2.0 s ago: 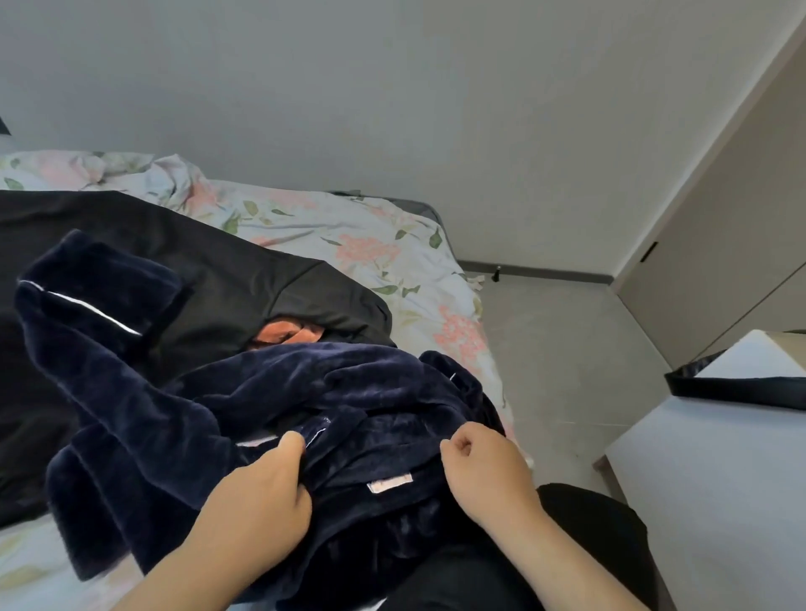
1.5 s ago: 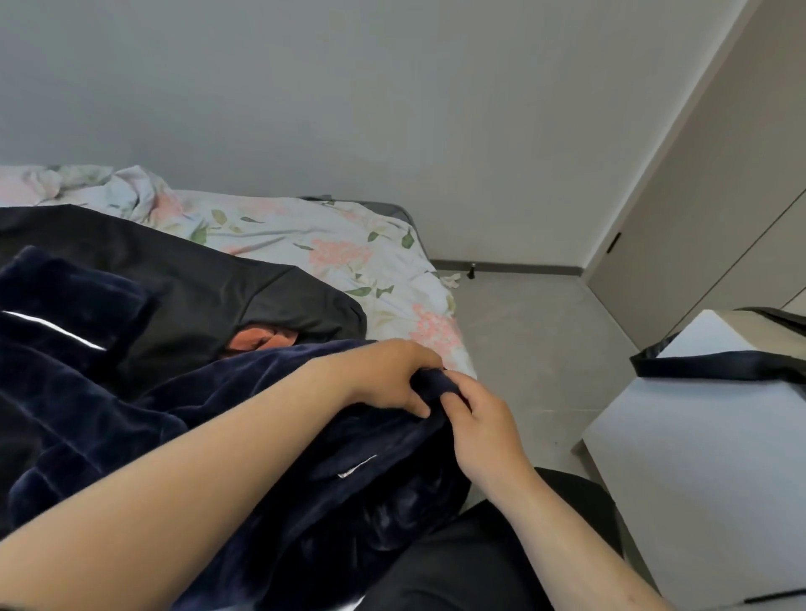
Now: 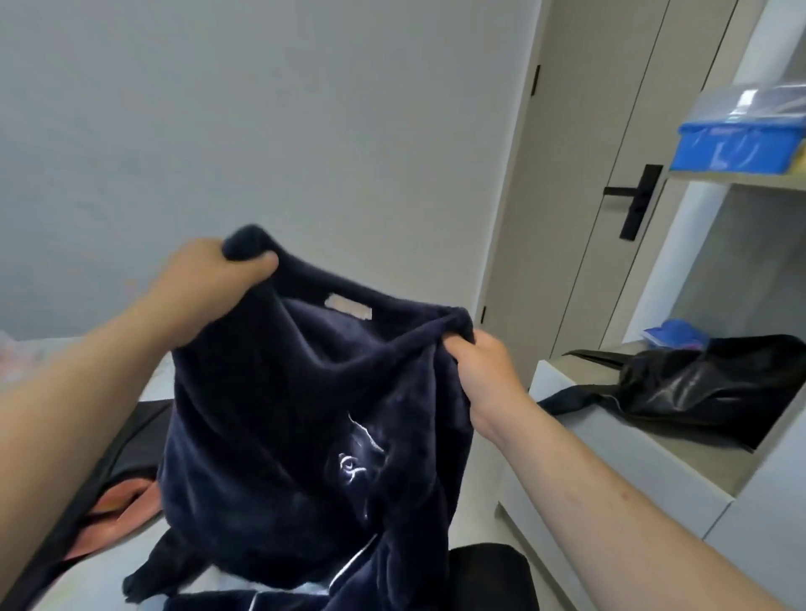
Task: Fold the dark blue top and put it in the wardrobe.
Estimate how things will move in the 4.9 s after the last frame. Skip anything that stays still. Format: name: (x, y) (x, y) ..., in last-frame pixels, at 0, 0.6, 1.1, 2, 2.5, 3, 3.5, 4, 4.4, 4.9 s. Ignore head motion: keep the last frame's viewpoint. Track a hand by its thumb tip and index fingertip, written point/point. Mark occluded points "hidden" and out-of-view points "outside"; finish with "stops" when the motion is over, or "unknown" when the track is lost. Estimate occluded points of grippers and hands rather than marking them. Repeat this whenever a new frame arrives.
dark blue velvet top: (321, 447) (427, 407) (392, 325) (278, 6) outside outside outside hidden hidden hidden
left hand: (279, 256)/(257, 276) (393, 325)/(402, 321) (326, 279)/(321, 283) outside unknown
right hand: (439, 334)/(426, 338) (471, 351)/(462, 360) (426, 295)/(430, 307) outside outside outside unknown

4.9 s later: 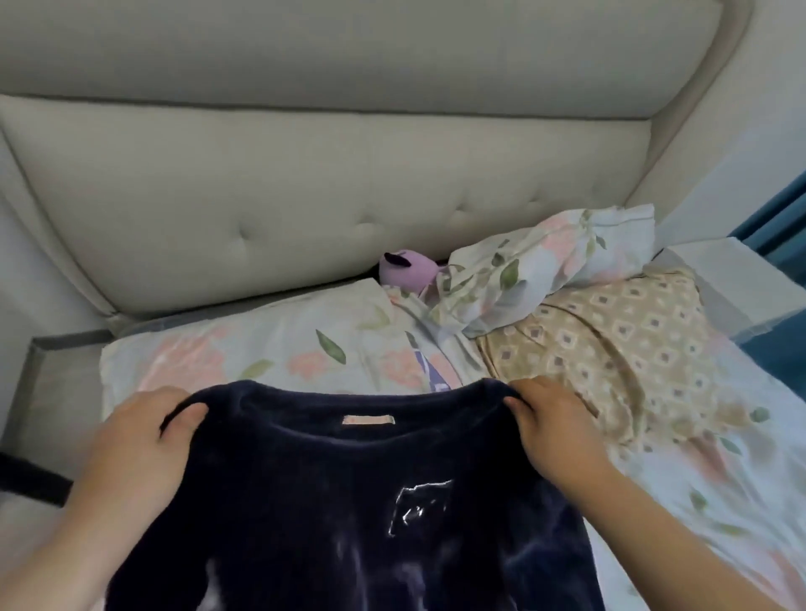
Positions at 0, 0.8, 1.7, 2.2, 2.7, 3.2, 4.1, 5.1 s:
dark blue velvet top: (359, 529) (326, 496) outside outside outside outside outside outside
left hand: (192, 396)/(201, 414) (242, 352)/(232, 358) outside outside outside outside outside outside
right hand: (512, 397)/(506, 400) (412, 354)/(416, 356) outside outside outside outside outside outside

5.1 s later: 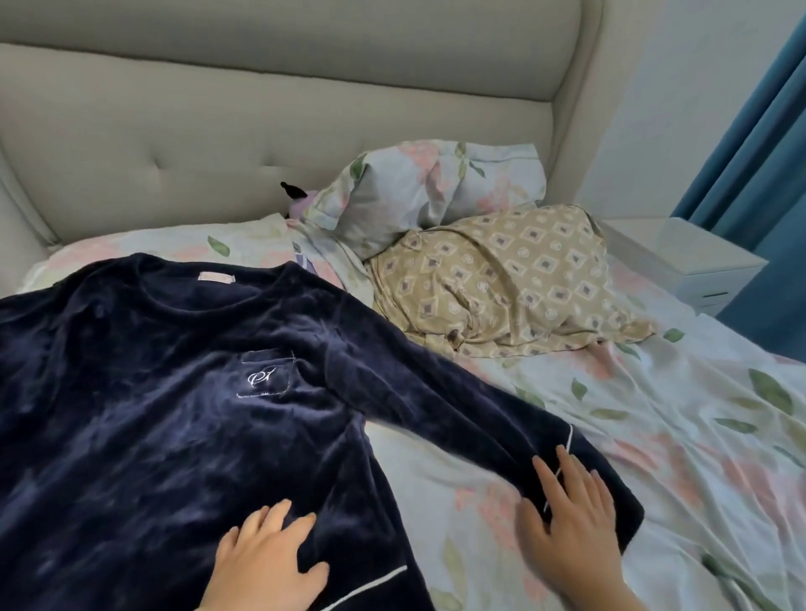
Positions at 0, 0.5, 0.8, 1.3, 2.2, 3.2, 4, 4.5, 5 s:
dark blue velvet top: (176, 441) (217, 412) (245, 403) (179, 446) (62, 560) (118, 488) (185, 416) (181, 374) (222, 429)
left hand: (333, 556)/(320, 501) (439, 381)/(453, 357) (456, 392)/(472, 375) (379, 422)/(356, 436) (280, 535)/(302, 578) (280, 566)/(266, 576) (308, 494)/(303, 473) (314, 299)/(296, 292) (271, 272)/(262, 275)
right hand: (527, 506)/(538, 473) (517, 499)/(529, 474) (520, 503)/(531, 476) (503, 564)/(508, 520) outside (376, 444)/(363, 472) (359, 357)/(341, 366) (349, 356)/(329, 355) (349, 363)/(367, 333)

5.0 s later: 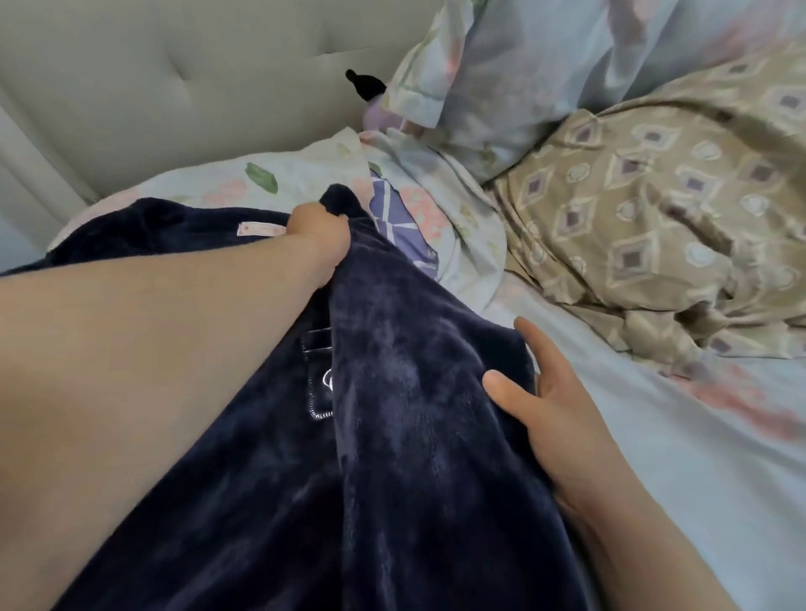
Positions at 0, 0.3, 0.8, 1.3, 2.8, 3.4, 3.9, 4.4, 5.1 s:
dark blue velvet top: (283, 466) (301, 496) (245, 468) (253, 479) outside (158, 526) (149, 500) outside (144, 549)
left hand: (339, 217)/(327, 223) (335, 280)/(324, 304) (373, 430)/(346, 381) (421, 594)/(424, 545) unknown
right hand: (481, 376)/(511, 314) (479, 370)/(511, 313) (510, 425)/(473, 343) (460, 398)/(472, 337) outside outside outside outside outside

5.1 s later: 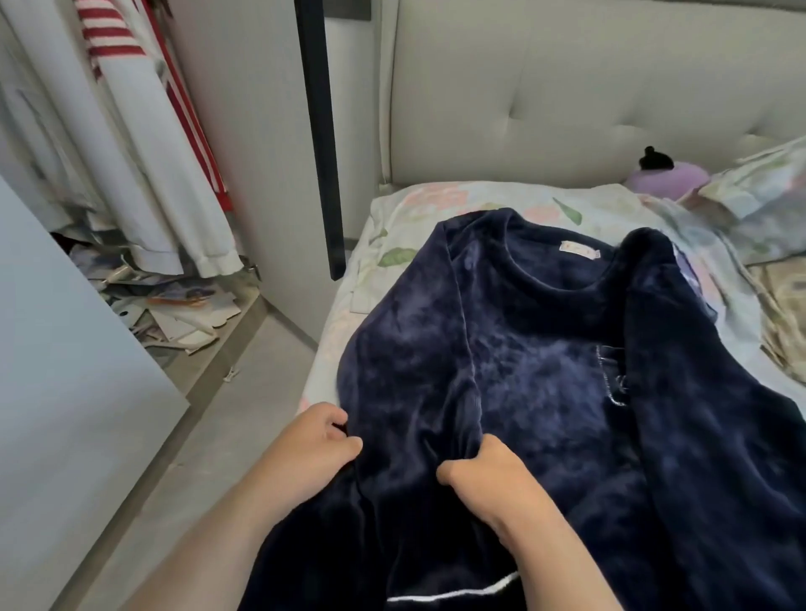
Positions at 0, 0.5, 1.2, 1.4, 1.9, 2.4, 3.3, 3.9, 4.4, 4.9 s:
dark blue velvet top: (548, 435) (545, 439) (528, 469) (539, 452) (538, 434) (532, 448) (513, 397) (506, 421) (532, 481) (556, 495)
left hand: (355, 440)/(352, 430) (372, 458)/(393, 467) (345, 505)/(351, 510) (381, 396)/(395, 398) (384, 310)/(398, 314) (388, 404)/(388, 398) (375, 321)/(364, 294) (385, 328)/(363, 297) (371, 371)/(367, 373) (378, 402)/(389, 384)
right hand: (444, 483)/(441, 467) (441, 413)/(427, 412) (422, 468)/(415, 461) (471, 465)/(455, 453) (485, 464)/(464, 439) (437, 452)/(430, 447) (452, 242)/(470, 226) (441, 298)/(471, 262) unknown

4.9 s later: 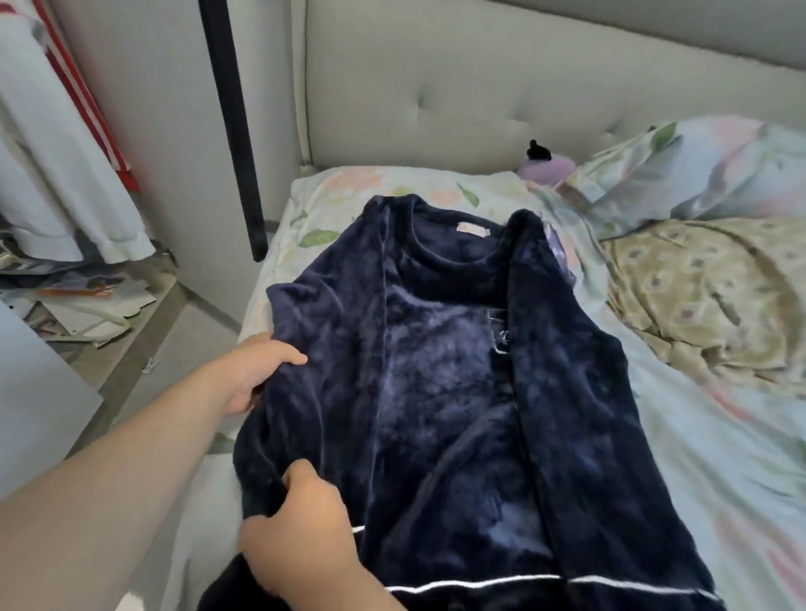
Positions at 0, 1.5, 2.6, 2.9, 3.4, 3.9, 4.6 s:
dark blue velvet top: (453, 422) (639, 463) outside outside hidden outside (505, 471)
left hand: (306, 364)/(316, 348) (624, 542)/(599, 506) outside outside unknown
right hand: (256, 520)/(272, 500) outside outside outside unknown

